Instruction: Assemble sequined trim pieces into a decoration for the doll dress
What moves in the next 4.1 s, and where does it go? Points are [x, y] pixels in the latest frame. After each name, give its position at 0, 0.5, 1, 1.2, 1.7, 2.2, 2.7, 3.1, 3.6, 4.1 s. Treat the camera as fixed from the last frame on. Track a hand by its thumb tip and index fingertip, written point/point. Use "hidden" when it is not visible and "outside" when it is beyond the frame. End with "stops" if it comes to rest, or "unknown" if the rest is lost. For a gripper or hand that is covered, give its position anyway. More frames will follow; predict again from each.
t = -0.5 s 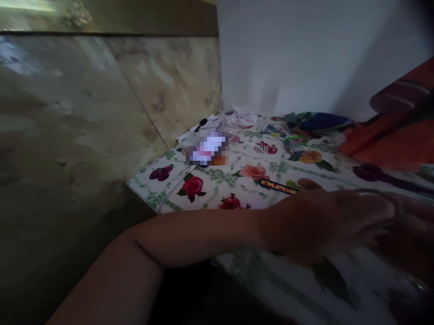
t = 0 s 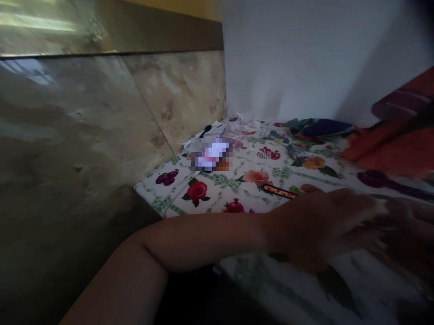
small white tape roll: [381, 211] [371, 203] [381, 199] [383, 202] [393, 209] [384, 210] [371, 210] [376, 212] [373, 216] [382, 212]
left hand: [383, 233]/[386, 224] [375, 227]/[374, 224] [359, 217]/[373, 214] [359, 217]/[381, 222] [361, 202]/[361, 210] [362, 203]/[370, 205] [359, 209]/[363, 207] [371, 215]/[377, 217] [366, 216]/[377, 216] [366, 214]/[373, 216]

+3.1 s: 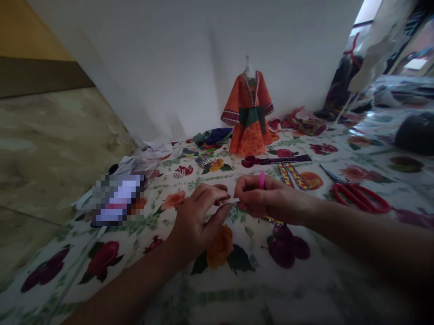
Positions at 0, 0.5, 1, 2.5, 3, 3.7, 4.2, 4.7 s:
slim pink craft tool: [262, 181] [258, 185] [261, 180] [256, 183] [258, 183] [257, 182] [255, 185] [254, 187]
left hand: [229, 205]/[232, 204] [228, 207]/[233, 203] [228, 204]/[232, 204] [230, 204]/[233, 206] [229, 207]/[234, 207] [229, 206]/[233, 211] [229, 211]/[234, 215] [229, 210]/[231, 217]
right hand: [239, 198]/[244, 201] [237, 206]/[242, 207] [241, 197]/[247, 200] [237, 201]/[241, 202] [238, 202]/[242, 203] [238, 201]/[242, 202] [235, 207]/[240, 205] [231, 209]/[237, 206]

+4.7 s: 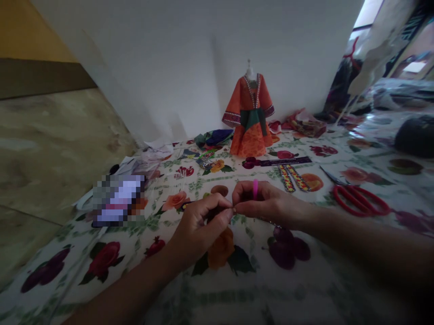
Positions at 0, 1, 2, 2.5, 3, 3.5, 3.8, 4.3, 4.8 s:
small white tape roll: [226, 210] [218, 191] [226, 196] [226, 196] [228, 195] [226, 195] [225, 196] [225, 200] [222, 197]
slim pink craft tool: [256, 189] [273, 149] hidden hidden [282, 199] [277, 188] [274, 181] stops
left hand: [230, 211]/[232, 218] [223, 199]/[224, 202] [227, 208]/[233, 210] [229, 208]/[234, 207] [230, 205]/[234, 204] [227, 206]/[232, 205] [228, 208]/[233, 206] [227, 208]/[232, 209] [224, 205]/[227, 211]
right hand: [232, 210]/[238, 207] [262, 157]/[261, 165] [254, 216]/[241, 205] [299, 247]/[291, 236] [293, 208]/[292, 207] [249, 210]/[238, 202] [245, 211]/[237, 206] [244, 215]/[236, 209] [270, 209]/[256, 198]

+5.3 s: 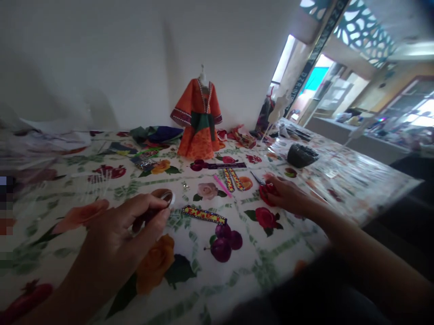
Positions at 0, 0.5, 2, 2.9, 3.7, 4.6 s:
small white tape roll: [163, 199] [161, 204] [147, 207] [148, 206] [161, 194] hidden
red-handled scissors: [267, 190] [275, 186] [203, 222] [204, 220] [220, 209] [225, 210]
left hand: [165, 211]/[166, 213] [167, 212]/[169, 219] [163, 211]/[168, 217] [165, 210]/[167, 218] [164, 203]/[166, 206] [139, 191]/[141, 194]
right hand: [266, 193]/[264, 185] [273, 189]/[267, 174] [201, 234]/[190, 207] [204, 229]/[191, 206] [217, 213]/[206, 192] [222, 213]/[211, 193]

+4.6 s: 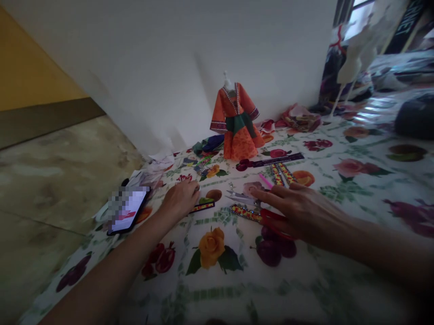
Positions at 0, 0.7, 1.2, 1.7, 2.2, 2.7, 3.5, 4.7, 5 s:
red-handled scissors: [263, 210] [264, 204] [264, 205] [264, 203] [264, 201] [265, 198] [269, 197] [341, 142] [361, 148]
small snippet of tape: [230, 193] [232, 186] [238, 189] [233, 186] [227, 181] [228, 193] [232, 199] [226, 196] [228, 196]
left hand: [198, 191]/[200, 193] [232, 186]/[231, 187] [236, 190]/[239, 191] [232, 186]/[233, 190] [225, 182]/[225, 184] [227, 188]/[227, 192] [230, 196]/[232, 198] [225, 197]/[220, 199] [227, 195]/[223, 198]
right hand: [265, 212]/[251, 192] [264, 209]/[255, 188] [265, 209]/[254, 188] [265, 206]/[256, 188] [266, 204]/[258, 185] [267, 205]/[259, 184] [268, 201]/[258, 178] [335, 146]/[309, 104] [338, 154]/[335, 133]

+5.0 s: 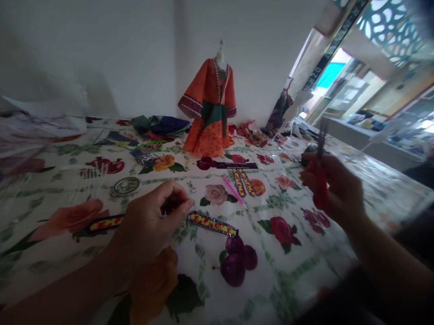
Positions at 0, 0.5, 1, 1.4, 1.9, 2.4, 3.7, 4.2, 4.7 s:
red-handled scissors: [320, 173] [289, 188] [289, 192] stops
left hand: [191, 202]/[184, 206] [189, 198]/[189, 211] [188, 198]/[191, 206] [186, 204]/[191, 200] [185, 207]/[193, 195] [188, 212]/[198, 197] [193, 221]/[194, 222] [196, 216]/[195, 210] [191, 219]/[197, 211]
right hand: [304, 174]/[302, 157] [284, 193]/[286, 184] unknown

